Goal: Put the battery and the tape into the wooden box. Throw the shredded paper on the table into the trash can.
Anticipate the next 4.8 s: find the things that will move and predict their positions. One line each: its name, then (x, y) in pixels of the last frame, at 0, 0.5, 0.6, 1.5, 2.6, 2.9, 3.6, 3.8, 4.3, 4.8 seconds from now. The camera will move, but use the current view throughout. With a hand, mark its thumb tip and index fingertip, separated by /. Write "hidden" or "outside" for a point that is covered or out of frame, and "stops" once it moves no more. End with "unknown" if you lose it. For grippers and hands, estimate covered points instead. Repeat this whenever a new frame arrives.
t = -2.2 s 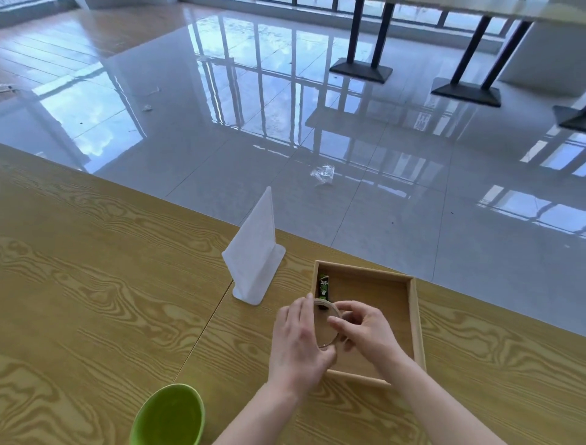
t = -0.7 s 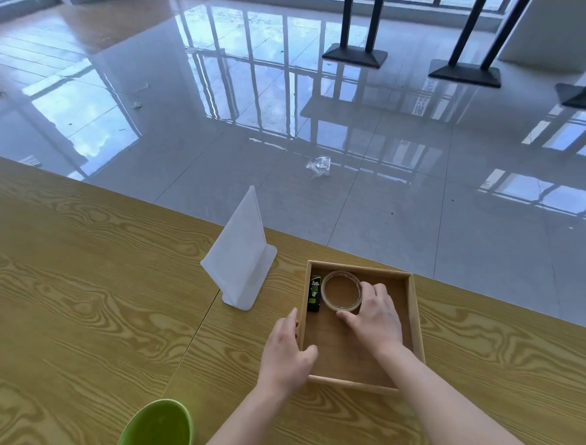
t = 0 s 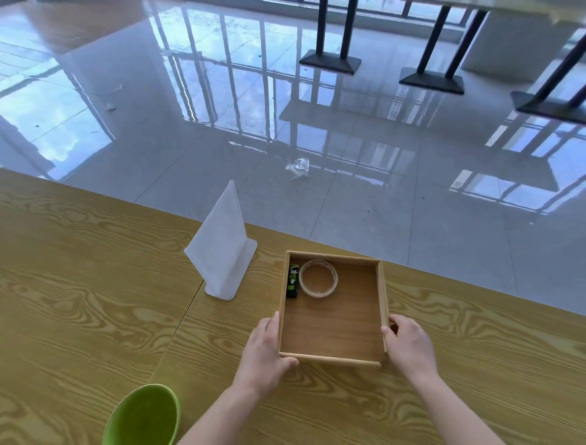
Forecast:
clear tape roll: (318, 278) (300, 265) (295, 263) (287, 261) (289, 262) (289, 262) (289, 262) (289, 262) hidden hidden
wooden box: (333, 308) (309, 294) (304, 292) (295, 291) (294, 287) (294, 287) (294, 287) (294, 287) (294, 287) hidden
left hand: (299, 355)/(273, 304) (267, 333)/(247, 295) (261, 329)/(242, 294) (250, 327)/(233, 293) (277, 333)/(267, 293) (308, 356)/(303, 308) outside/(501, 410) outside outside outside
right hand: (384, 325)/(391, 315) (356, 316)/(362, 310) (351, 314)/(354, 310) (341, 312)/(349, 303) (338, 321)/(348, 302) (358, 352)/(371, 325) outside outside outside outside

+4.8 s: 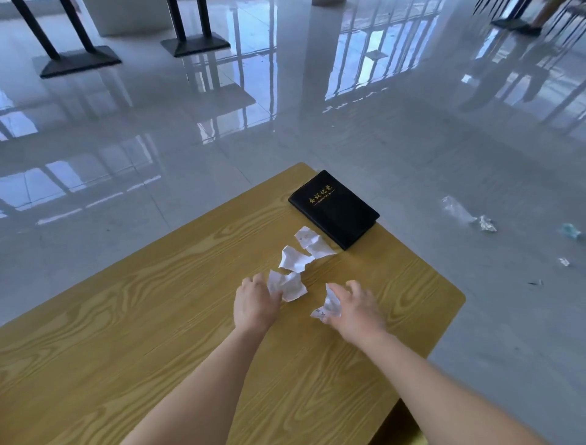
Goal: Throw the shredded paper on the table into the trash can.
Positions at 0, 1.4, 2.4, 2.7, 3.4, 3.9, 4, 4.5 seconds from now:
white paper scrap: (327, 305) (450, 379) (401, 424) (387, 415) (367, 411) stops
white paper scrap: (287, 285) (409, 379) (366, 436) (359, 424) (360, 434) stops
left hand: (277, 290)/(264, 284) (430, 412)/(432, 402) (380, 436)/(386, 435) (373, 419)/(380, 422) (382, 419)/(379, 409) (394, 430)/(391, 422) (400, 433)/(396, 425) outside/(443, 436)
right hand: (323, 313)/(330, 284) (499, 391)/(491, 376) (435, 425)/(427, 416) (416, 417)/(412, 410) (409, 421)/(403, 411) (422, 427)/(418, 418) (426, 429)/(422, 418) outside/(479, 421)

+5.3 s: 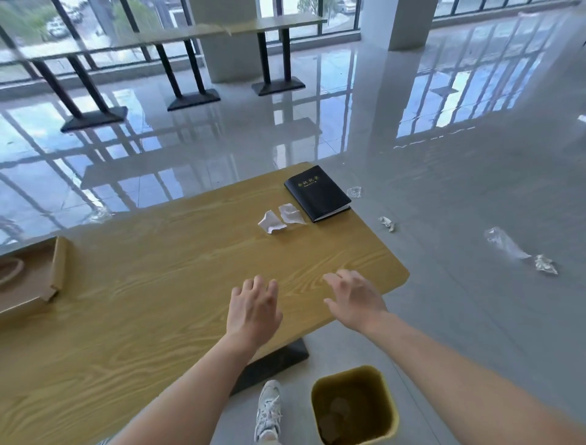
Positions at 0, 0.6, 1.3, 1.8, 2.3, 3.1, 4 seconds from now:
white paper scrap: (271, 222) (271, 222) (272, 225) (272, 231) (291, 240) (358, 329) (341, 413)
white paper scrap: (291, 214) (291, 214) (284, 217) (290, 222) (316, 239) (395, 326) (371, 417)
left hand: (274, 307)/(271, 291) (254, 234)/(249, 232) (257, 222)/(257, 224) (259, 223)/(261, 223) (275, 232)/(276, 234) (343, 321)/(345, 325) (337, 402)/(338, 400)
right hand: (325, 296)/(326, 280) (289, 221)/(291, 213) (290, 218)/(284, 212) (297, 218)/(294, 220) (320, 231)/(319, 235) (405, 316)/(401, 314) (374, 405)/(377, 410)

